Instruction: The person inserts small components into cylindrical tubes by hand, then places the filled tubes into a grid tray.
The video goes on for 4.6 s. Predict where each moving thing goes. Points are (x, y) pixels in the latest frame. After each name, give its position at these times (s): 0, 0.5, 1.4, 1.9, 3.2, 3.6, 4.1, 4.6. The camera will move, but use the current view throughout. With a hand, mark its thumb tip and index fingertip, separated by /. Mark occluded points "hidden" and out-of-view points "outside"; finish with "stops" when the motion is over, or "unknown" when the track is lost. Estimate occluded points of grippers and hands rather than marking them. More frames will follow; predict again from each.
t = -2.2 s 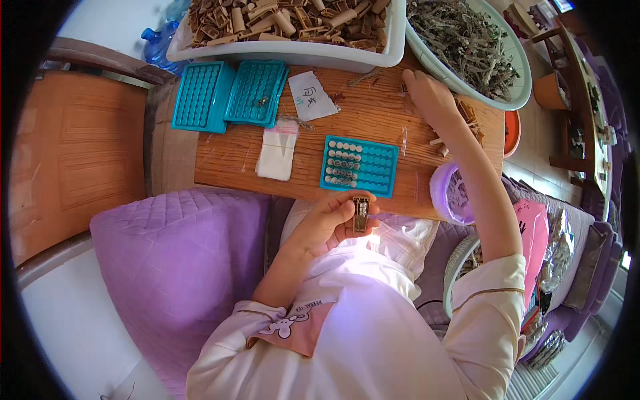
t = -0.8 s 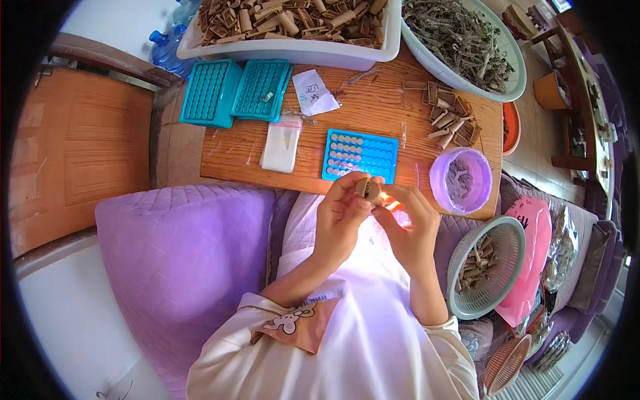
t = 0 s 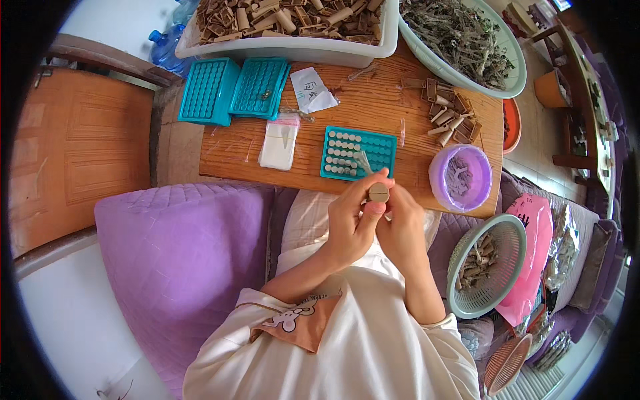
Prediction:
brown tube half-shell with batteries and light stem: (378, 196) (351, 183) (346, 174) (381, 206) (388, 215) (389, 210) (389, 213) (393, 197)
brown tube half-shell cover: (379, 189) (353, 181) (348, 173) (383, 206) (389, 215) (391, 210) (390, 213) (393, 197)
small clear plastic tab: hidden hidden (463, 171) (393, 185) (398, 201) (400, 195) (397, 198) (398, 188)
left hand: (382, 203)/(382, 179) (338, 168)/(358, 169) (334, 164)/(349, 156) (370, 187)/(392, 189) (383, 196)/(400, 203) (383, 190)/(400, 201) (386, 194)/(400, 203) (389, 193)/(399, 185)
right hand: (369, 207)/(377, 197) (402, 201)/(403, 188) (473, 177)/(472, 172) (406, 189)/(404, 179) (409, 205)/(413, 199) (412, 203)/(418, 201) (410, 205)/(414, 199) (418, 192)/(422, 178)

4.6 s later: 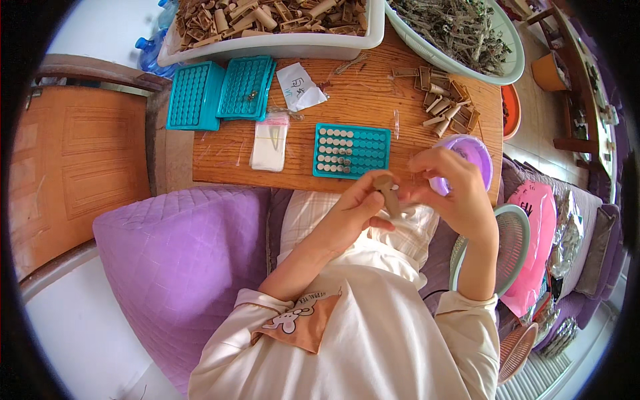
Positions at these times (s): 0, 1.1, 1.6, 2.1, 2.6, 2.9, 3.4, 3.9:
brown tube half-shell with batteries and light stem: (389, 196) (415, 212) hidden hidden hidden hidden hidden hidden
brown tube half-shell cover: (390, 196) (415, 210) hidden hidden hidden hidden hidden hidden
brown tube half-shell: hidden hidden hidden hidden (345, 131) (356, 328) hidden hidden
LED module with clear stem: hidden hidden hidden hidden (492, 28) (538, 37) (498, 117) (478, 159)
small green LED module: hidden hidden hidden hidden hidden (528, 72) (453, 185) hidden
left hand: (384, 193)/(395, 183) (413, 229)/(390, 211) (361, 40)/(352, 36) (341, 23)/(337, 12) (350, 101)/(356, 97) (378, 350)/(403, 339) outside outside
right hand: (416, 191)/(419, 176) (447, 213)/(418, 196) (510, 241)/(515, 236) (505, 86)/(506, 79) (492, 30)/(491, 31) (546, 33)/(529, 20) (508, 126)/(492, 104) (489, 162)/(479, 130)

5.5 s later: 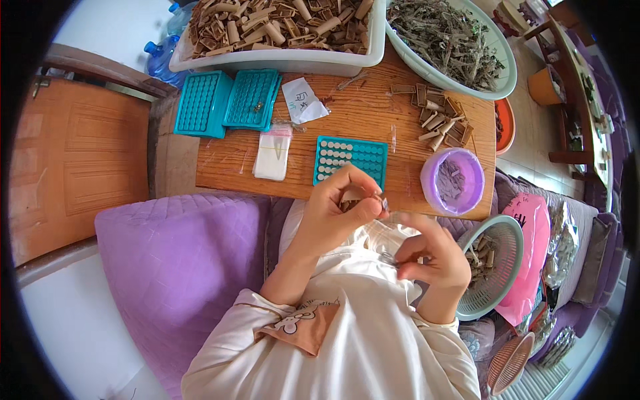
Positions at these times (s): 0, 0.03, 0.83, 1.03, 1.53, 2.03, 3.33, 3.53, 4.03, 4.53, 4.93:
brown tube half-shell: (350, 205) (351, 207) (361, 204) (364, 204) (374, 184) (378, 193) (353, 177) (356, 179) (303, 171) (316, 177) (330, 180)
LED module with clear stem: (386, 210) (386, 213) (392, 193) (391, 209) (392, 195) (382, 200) (344, 168) (351, 174) (297, 162) (312, 166) hidden
silver button battery: hidden hidden hidden hidden hidden hidden hidden hidden hidden (349, 150) (327, 171)
left hand: (380, 204)/(373, 193) (381, 209)/(375, 198) (385, 212)/(372, 200) (385, 208)/(375, 197) (369, 190)/(372, 160) (378, 211)/(382, 172) (343, 175)/(349, 154) (353, 182)/(355, 160) (296, 169)/(300, 150) (311, 170)/(314, 155) (328, 177)/(332, 162)
right hand: (411, 275)/(412, 218) (403, 267)/(404, 212) (385, 219)/(400, 206) (385, 219)/(401, 206) (397, 207)/(405, 199) (389, 211)/(397, 206) (373, 195)/(378, 163) (366, 193)/(371, 162) (368, 170)/(369, 155) (358, 149)/(355, 142) (342, 175)/(340, 167)

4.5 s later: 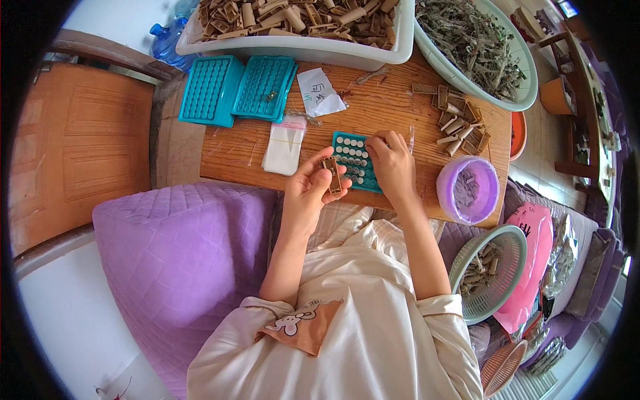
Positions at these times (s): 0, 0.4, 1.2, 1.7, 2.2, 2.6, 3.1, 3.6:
brown tube half-shell: (331, 175) (346, 180) (348, 188) (351, 189) (346, 189) (358, 194) (378, 216) (372, 202)
silver button battery: (365, 148) (344, 171) (347, 177) hidden hidden hidden hidden hidden
silver button battery: hidden hidden (371, 153) (356, 178) hidden hidden hidden hidden
silver button battery: hidden hidden hidden hidden (369, 161) (363, 184) hidden hidden
left hand: (326, 168)/(329, 151) (344, 176)/(348, 160) (348, 180)/(354, 168) (352, 184)/(358, 172) (346, 181)/(355, 172) (360, 190)/(365, 175) (388, 223)/(392, 205) (381, 204)/(382, 192)
right hand: (374, 148)/(372, 140) (360, 176)/(360, 168) (375, 157)/(375, 150) (369, 186)/(370, 174) (373, 165)/(374, 159) (369, 189)/(372, 183) (394, 213)/(379, 165) (413, 92)/(420, 87)

